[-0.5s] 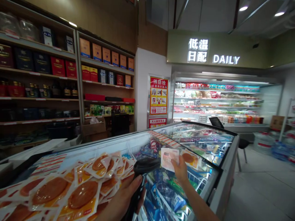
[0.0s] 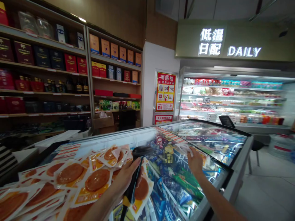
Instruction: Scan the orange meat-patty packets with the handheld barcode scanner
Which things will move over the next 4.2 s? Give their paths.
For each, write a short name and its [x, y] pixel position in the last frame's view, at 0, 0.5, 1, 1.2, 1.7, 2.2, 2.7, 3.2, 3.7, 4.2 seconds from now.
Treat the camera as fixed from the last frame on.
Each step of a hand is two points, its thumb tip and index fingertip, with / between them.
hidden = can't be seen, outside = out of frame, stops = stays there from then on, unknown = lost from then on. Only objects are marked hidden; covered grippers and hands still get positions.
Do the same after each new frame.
black and yellow barcode scanner: [137, 163] [131, 168] [124, 178] [124, 178] [126, 178] [131, 177] [149, 181] [146, 176] [130, 177] [117, 180]
orange meat-patty packet: [185, 149] [204, 157] stops
orange meat-patty packet: [141, 190] [141, 190] [141, 190] [141, 190] [141, 190] [169, 157] [180, 154] [185, 150] [189, 155] [192, 155]
left hand: [141, 157]/[142, 168] [136, 160]/[136, 170] [128, 173]/[128, 186] [128, 172]/[129, 187] [130, 171]/[131, 186] [133, 172]/[134, 188] [152, 176]/[153, 189] [151, 174]/[150, 190] [133, 171]/[133, 188] [121, 175]/[121, 191]
right hand: [189, 152]/[188, 148] [175, 166]/[174, 159] [156, 179]/[154, 180] [147, 197]/[146, 180] outside/[138, 186] [182, 162]/[180, 162] [192, 157]/[191, 156] [195, 153]/[192, 152] [196, 164]/[190, 159] [151, 184]/[145, 171]

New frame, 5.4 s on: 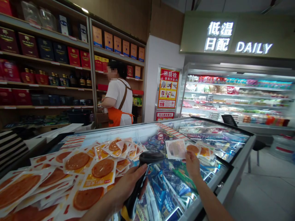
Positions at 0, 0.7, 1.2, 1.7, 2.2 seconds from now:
black and yellow barcode scanner: [145, 169] [145, 171] [135, 162] [130, 161] [117, 159]
orange meat-patty packet: [176, 149] [174, 152] [175, 152] [189, 150] [189, 151]
left hand: [147, 163]/[148, 175] [149, 169]/[149, 179] [139, 159]/[138, 171] [133, 157]/[132, 171] [121, 153]/[119, 168]
right hand: [186, 153]/[185, 153] [184, 150]/[182, 150] [182, 158]/[177, 155] [189, 157]/[184, 150] [145, 159]/[143, 157]

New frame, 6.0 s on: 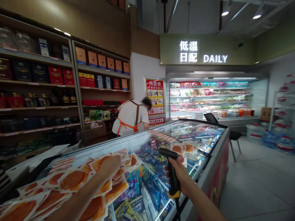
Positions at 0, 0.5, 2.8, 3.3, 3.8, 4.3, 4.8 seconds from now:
black and yellow barcode scanner: [172, 168] [180, 168] [180, 165] [171, 167] [175, 168] [177, 169] [178, 166]
orange meat-patty packet: hidden hidden hidden [109, 154] [110, 154] [151, 148] [158, 147]
right hand: [170, 157]/[169, 162] [179, 158]/[176, 165] [177, 157]/[177, 162] [168, 159]/[168, 165] [172, 159]/[171, 165] [176, 159]/[173, 165] [177, 157]/[173, 166]

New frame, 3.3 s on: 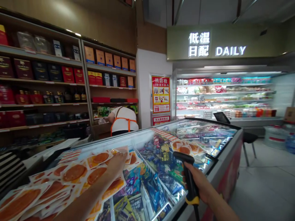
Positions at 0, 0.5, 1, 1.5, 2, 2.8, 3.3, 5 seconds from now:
black and yellow barcode scanner: [188, 172] [192, 174] [197, 176] [196, 173] [210, 169] [204, 166] [179, 165] [206, 160]
orange meat-patty packet: [121, 152] [121, 152] [163, 149] [170, 148] [169, 147] [167, 146] hidden hidden
left hand: [123, 161]/[127, 154] [123, 149]/[125, 149] [159, 147]/[160, 145] [165, 148]/[167, 146] unknown
right hand: [184, 163]/[184, 169] [189, 163]/[188, 170] [195, 164]/[191, 171] [196, 162]/[191, 172] [207, 158]/[205, 164] [200, 156]/[199, 162] [175, 156]/[176, 162] [200, 151]/[200, 158]

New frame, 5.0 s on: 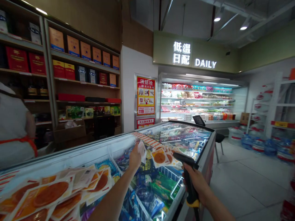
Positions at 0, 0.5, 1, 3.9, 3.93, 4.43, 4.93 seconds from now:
black and yellow barcode scanner: [189, 174] [194, 177] [165, 189] [154, 176] [155, 174] [179, 164] [190, 167]
orange meat-patty packet: [142, 151] [159, 156] [155, 160] hidden hidden hidden hidden
orange meat-patty packet: hidden hidden hidden [120, 150] [121, 151] [138, 147] [154, 157]
left hand: [140, 153]/[139, 142] [155, 164]/[160, 156] [92, 183]/[91, 174] [122, 144]/[120, 141] [123, 145]/[121, 142] [135, 150]/[138, 146] [153, 162]/[156, 159]
right hand: [183, 163]/[183, 171] [189, 166]/[189, 174] [159, 177]/[160, 187] [150, 165]/[150, 176] [151, 164]/[152, 175] [174, 156]/[175, 164] [184, 157]/[185, 163]

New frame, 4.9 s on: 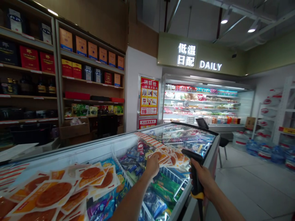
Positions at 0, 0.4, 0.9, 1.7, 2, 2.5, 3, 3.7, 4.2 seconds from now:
black and yellow barcode scanner: [196, 169] [170, 180] [154, 187] [153, 185] [152, 182] [177, 174] [190, 173] [162, 190] [158, 197]
orange meat-patty packet: [159, 157] [155, 161] hidden hidden hidden hidden hidden hidden hidden
orange meat-patty packet: hidden hidden hidden hidden [123, 157] [131, 143] [159, 156] [155, 162] [155, 162]
left hand: [157, 162]/[160, 159] [109, 170]/[109, 159] [91, 175]/[93, 171] unknown
right hand: [190, 159]/[190, 165] [165, 169]/[166, 179] [150, 174]/[150, 188] [150, 174]/[150, 188] [149, 172]/[149, 184] [172, 163]/[173, 174] [185, 163]/[186, 171] [157, 178]/[158, 191] [153, 184]/[155, 198]

